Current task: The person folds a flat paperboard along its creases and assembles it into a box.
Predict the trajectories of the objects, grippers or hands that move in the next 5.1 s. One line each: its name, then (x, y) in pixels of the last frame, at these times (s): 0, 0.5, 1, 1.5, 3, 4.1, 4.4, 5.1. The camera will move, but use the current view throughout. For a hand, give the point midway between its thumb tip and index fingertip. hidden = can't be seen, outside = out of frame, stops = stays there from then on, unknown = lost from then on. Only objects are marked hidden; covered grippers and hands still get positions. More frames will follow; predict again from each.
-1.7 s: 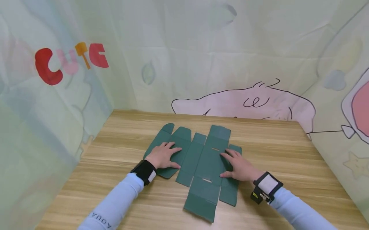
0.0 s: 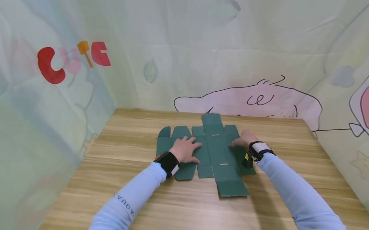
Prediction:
green paperboard box: (206, 151) (206, 152) (206, 152) (207, 153) (208, 156) (212, 154) (213, 152) (216, 150)
left hand: (205, 152) (204, 154) (204, 155) (207, 157) (210, 159) (200, 153) stops
right hand: (239, 145) (239, 143) (240, 144) (239, 143) (231, 137) (227, 128) (226, 127) (221, 122)

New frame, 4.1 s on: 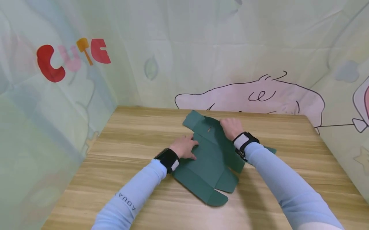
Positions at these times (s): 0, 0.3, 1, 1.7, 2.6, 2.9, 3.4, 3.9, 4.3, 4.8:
green paperboard box: (213, 151) (214, 149) (217, 147) (218, 145) stops
left hand: (202, 150) (202, 151) (205, 151) (202, 122) (206, 121) (207, 121) (206, 121) (195, 133) (197, 137) (205, 134)
right hand: (229, 126) (228, 124) (222, 119) (220, 119) (218, 119) stops

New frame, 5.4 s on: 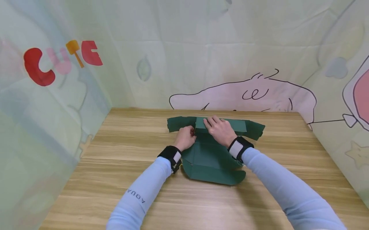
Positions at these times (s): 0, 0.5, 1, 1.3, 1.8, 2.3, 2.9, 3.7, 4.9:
left hand: (199, 134) (198, 131) (189, 122) (176, 112) (180, 120) (184, 134) (187, 138) (195, 139) (205, 131)

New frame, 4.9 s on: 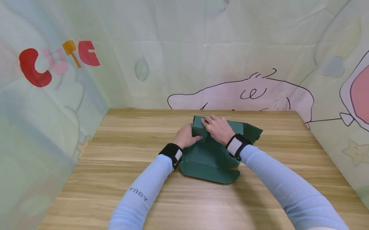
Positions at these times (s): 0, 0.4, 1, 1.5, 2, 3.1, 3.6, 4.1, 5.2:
green paperboard box: (211, 143) (211, 143) (210, 144) (209, 145) (209, 145) (209, 145) (209, 145) (208, 150) (207, 154)

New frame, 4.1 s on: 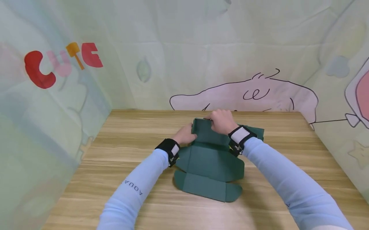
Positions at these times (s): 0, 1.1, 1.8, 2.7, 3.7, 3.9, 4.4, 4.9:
green paperboard box: (210, 151) (209, 155) (208, 156) (208, 150) (203, 144) (202, 141) stops
left hand: (200, 130) (198, 131) (197, 130) (197, 125) (189, 123) (189, 121) stops
right hand: (212, 119) (208, 123) (207, 125) (208, 120) (222, 108) (227, 107) (222, 112) (223, 112)

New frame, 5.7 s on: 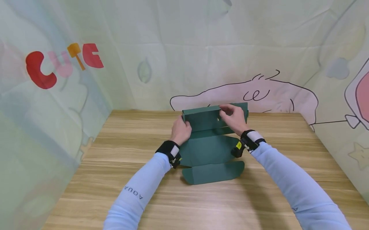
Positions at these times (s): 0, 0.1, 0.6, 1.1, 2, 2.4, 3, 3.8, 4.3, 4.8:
right hand: (224, 109) (223, 109) (223, 110) (226, 109) (233, 117) (226, 125) (224, 119) (224, 123) stops

